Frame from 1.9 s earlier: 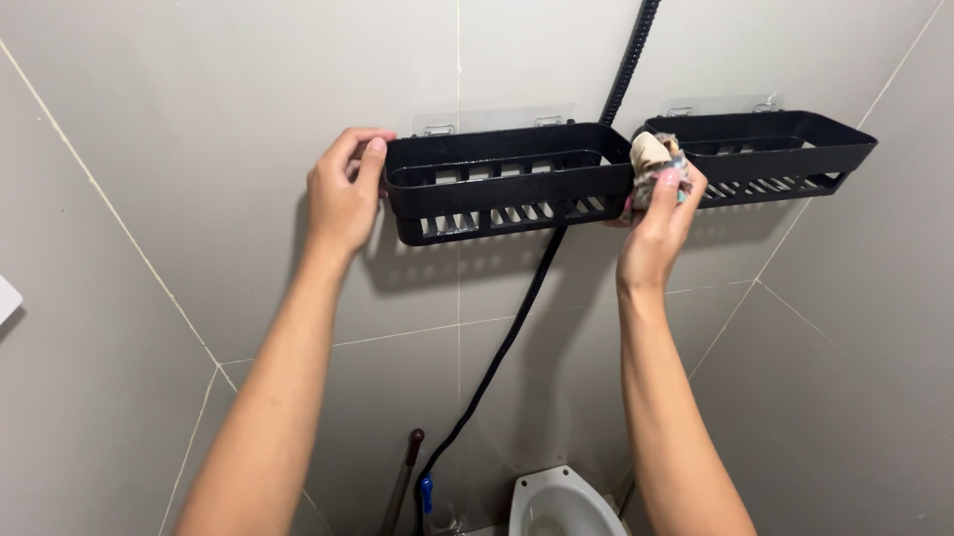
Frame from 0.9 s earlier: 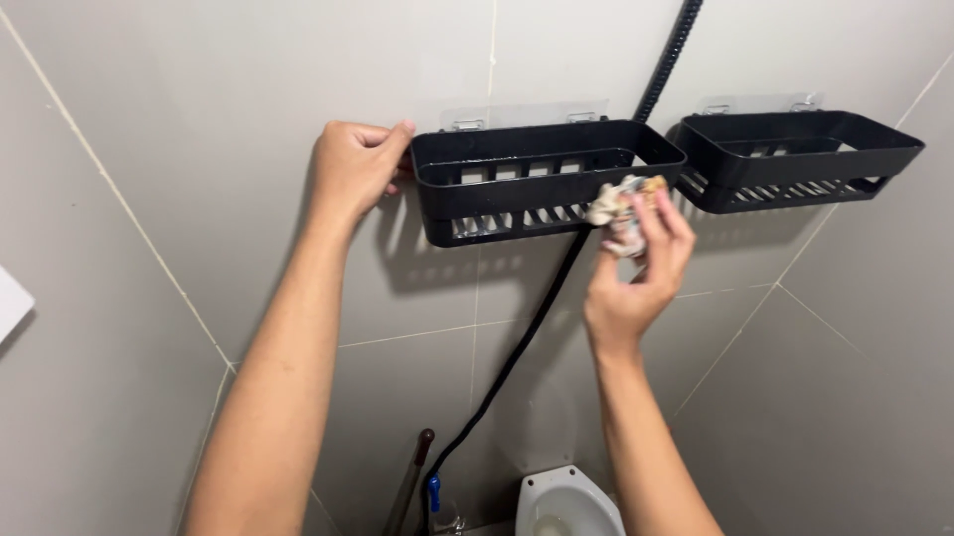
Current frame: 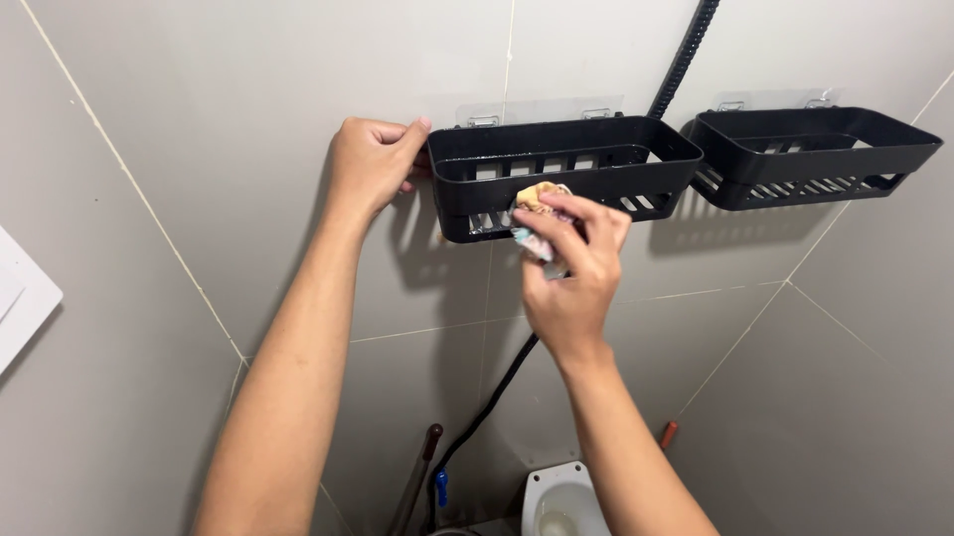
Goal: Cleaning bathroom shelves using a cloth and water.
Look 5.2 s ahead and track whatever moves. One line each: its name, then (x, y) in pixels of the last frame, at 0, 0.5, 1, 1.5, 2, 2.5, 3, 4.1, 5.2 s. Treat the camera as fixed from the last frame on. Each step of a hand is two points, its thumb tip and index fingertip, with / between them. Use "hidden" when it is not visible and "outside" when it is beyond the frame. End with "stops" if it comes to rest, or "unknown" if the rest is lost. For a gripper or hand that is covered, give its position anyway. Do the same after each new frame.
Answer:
crumpled patterned cloth: (540, 217) (537, 216) (631, 219) (445, 271) (618, 197) (485, 225) (699, 205) (410, 268) (413, 162)
left hand: (427, 119)/(432, 150) (425, 119)/(432, 145) (425, 120)/(432, 146) (429, 118)/(434, 149) (430, 120)/(436, 148) (430, 120)/(434, 147) (427, 123)/(432, 147) (416, 257)/(410, 237) (411, 173)/(408, 140)
right hand: (534, 243)/(521, 215) (528, 226)/(542, 188) (605, 221)/(635, 196) (442, 282)/(449, 249) (605, 204)/(622, 174) (481, 232)/(475, 197) (695, 194)/(715, 175) (420, 299)/(421, 255) (515, 254)/(556, 167)

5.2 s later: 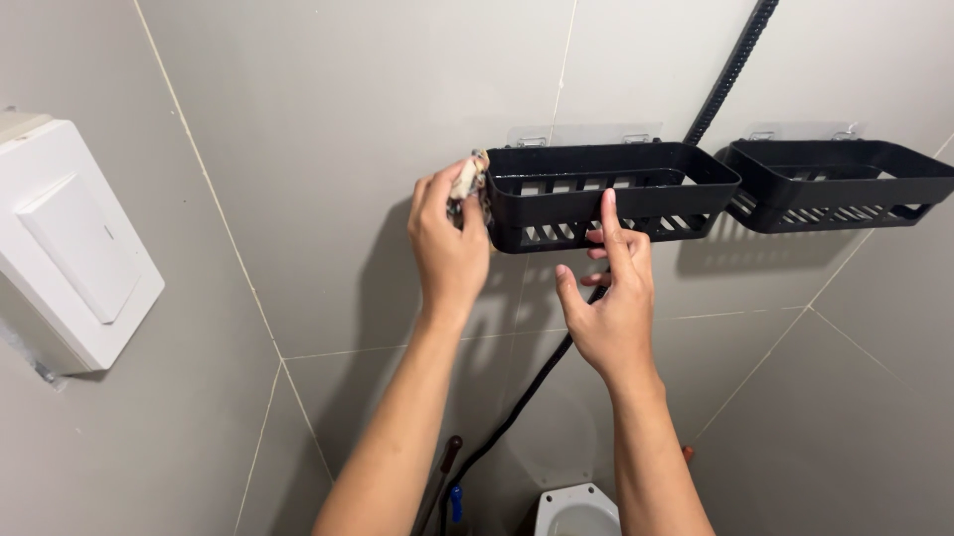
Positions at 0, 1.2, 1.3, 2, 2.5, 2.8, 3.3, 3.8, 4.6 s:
crumpled patterned cloth: (470, 185) (461, 208) (459, 217) (502, 312) (508, 325) (528, 313) (567, 314) (557, 317) (548, 293)
left hand: (467, 195)/(466, 164) (462, 219)/(460, 187) (466, 226)/(464, 195) (497, 311)/(490, 301) (490, 310)/(506, 305) (526, 320)/(531, 298) (541, 302)/(551, 302) (545, 309)/(554, 294) (508, 133)/(502, 129)
right hand: (561, 270)/(606, 191) (559, 274)/(601, 190) (559, 273)/(599, 189) (516, 336)/(521, 294) (516, 328)/(501, 311) (543, 294)/(510, 296) (555, 286)/(529, 312) (557, 290)/(540, 318) (571, 287)/(547, 276)

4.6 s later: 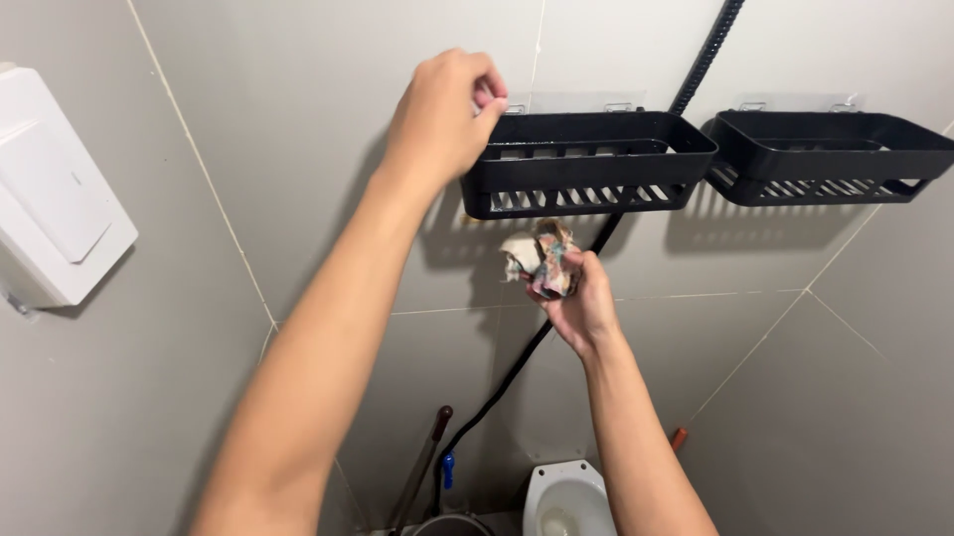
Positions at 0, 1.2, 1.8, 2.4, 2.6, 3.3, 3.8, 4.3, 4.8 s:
crumpled patterned cloth: (543, 259) (487, 229) (500, 234) (511, 240) (514, 230) (537, 230) (534, 230) (577, 220) (570, 215)
left hand: (497, 91)/(491, 87) (498, 105)/(491, 120) (498, 94)/(489, 115) (499, 105)/(495, 110) (501, 111)/(495, 110) (484, 104)/(491, 102) (484, 104)/(490, 104) (485, 111)/(491, 106) (485, 114)/(488, 107)
right hand: (566, 253)/(542, 242) (500, 213)/(491, 206) (514, 209)/(503, 204) (523, 229)/(519, 214) (523, 208)/(517, 197) (554, 209)/(547, 199) (549, 204)/(545, 198) (589, 194)/(576, 184) (589, 177)/(578, 170)

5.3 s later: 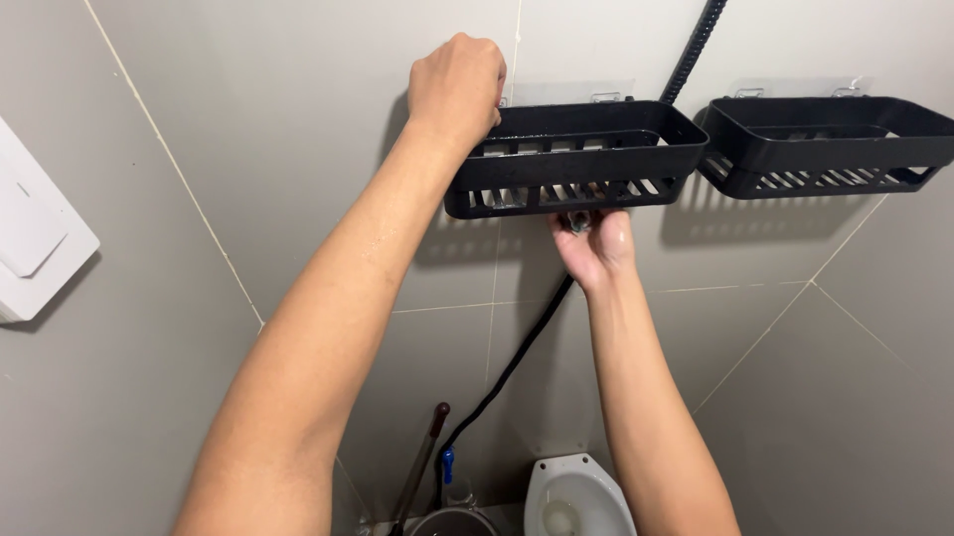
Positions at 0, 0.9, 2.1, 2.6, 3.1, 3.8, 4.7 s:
crumpled patterned cloth: (580, 219) (624, 223) (659, 220) (668, 214) (711, 226) (718, 185) (684, 320)
left hand: (484, 111)/(485, 103) (488, 116)/(482, 105) (484, 110)/(481, 102) (486, 111)/(485, 102) (491, 116)/(489, 106) (493, 109)/(492, 101) (429, 86)/(420, 89)
right hand: (600, 183)/(583, 176) (639, 207)/(636, 192) (672, 218)/(667, 200) (681, 206)/(675, 189) (718, 235)/(737, 211) (731, 184)/(714, 170) (702, 322)/(720, 291)

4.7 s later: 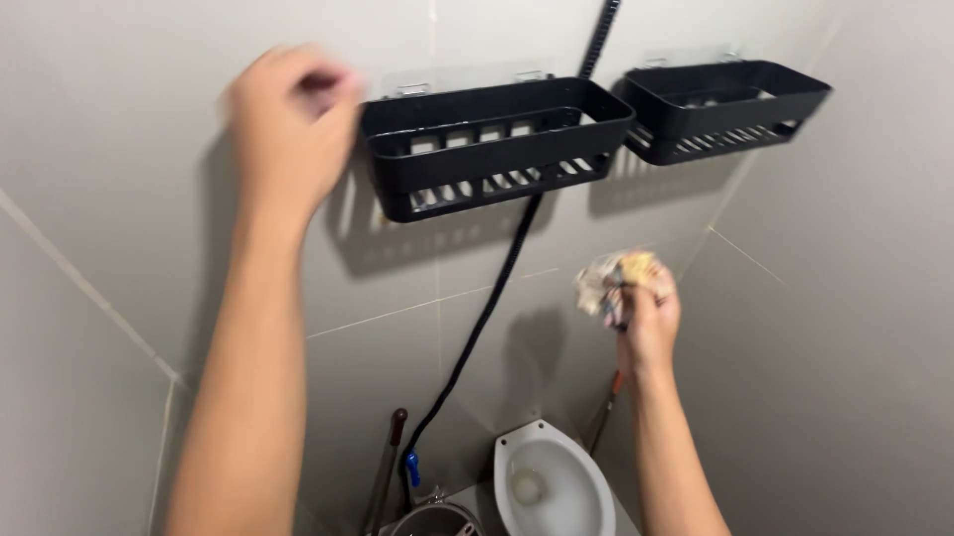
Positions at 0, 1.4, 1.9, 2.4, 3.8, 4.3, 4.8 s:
crumpled patterned cloth: (619, 286) (613, 487) (683, 448) (687, 387) (697, 271) (535, 444) (478, 497)
left hand: (349, 84)/(339, 87) (597, 449)/(614, 463) (698, 444)/(672, 405) (700, 388)/(692, 359) (683, 330)/(682, 316) (503, 517)/(492, 509) (422, 535)/(419, 529)
right hand: (633, 284)/(644, 254) (660, 518)/(669, 450) (668, 449)/(655, 439) (693, 363)/(669, 381) (676, 260)/(687, 289) (520, 427)/(515, 440) (470, 481)/(465, 490)

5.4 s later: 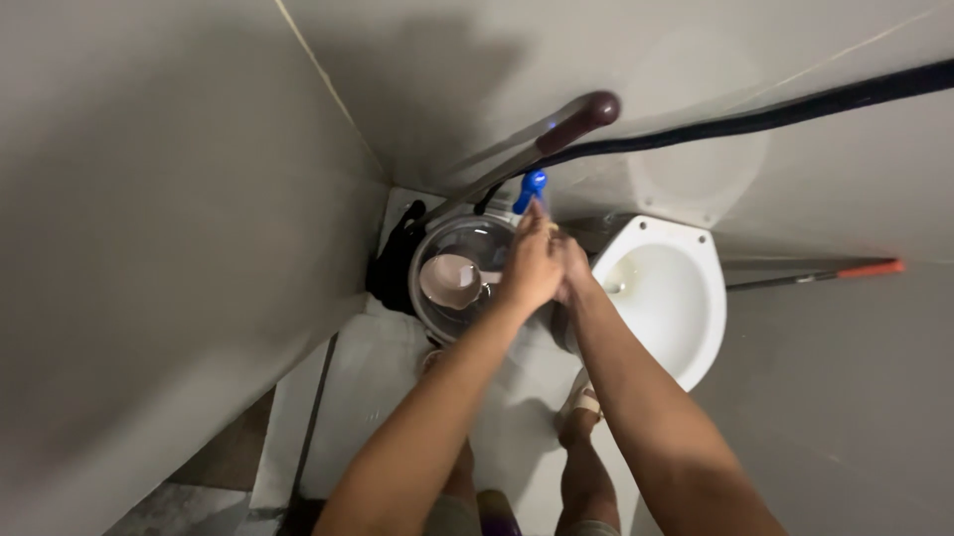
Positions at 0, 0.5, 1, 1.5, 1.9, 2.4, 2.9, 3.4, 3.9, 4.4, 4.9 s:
crumpled patterned cloth: (556, 238) (508, 199) (515, 201) (568, 238) (672, 271) (770, 310) outside outside outside outside outside
blue tap handle: (529, 191) (553, 180) (558, 179) (576, 185) (568, 193) stops
left hand: (556, 240)/(531, 196) (548, 214)/(557, 175) (559, 225)/(580, 189) (556, 249)/(584, 209) (586, 272)/(600, 255) (755, 282)/(793, 298) outside outside outside outside outside
right hand: (548, 231)/(530, 231) (543, 208)/(525, 208) (534, 209)/(533, 192) (580, 213)/(548, 209) (698, 217)/(684, 242) (819, 302)/(781, 303) outside outside outside outside outside

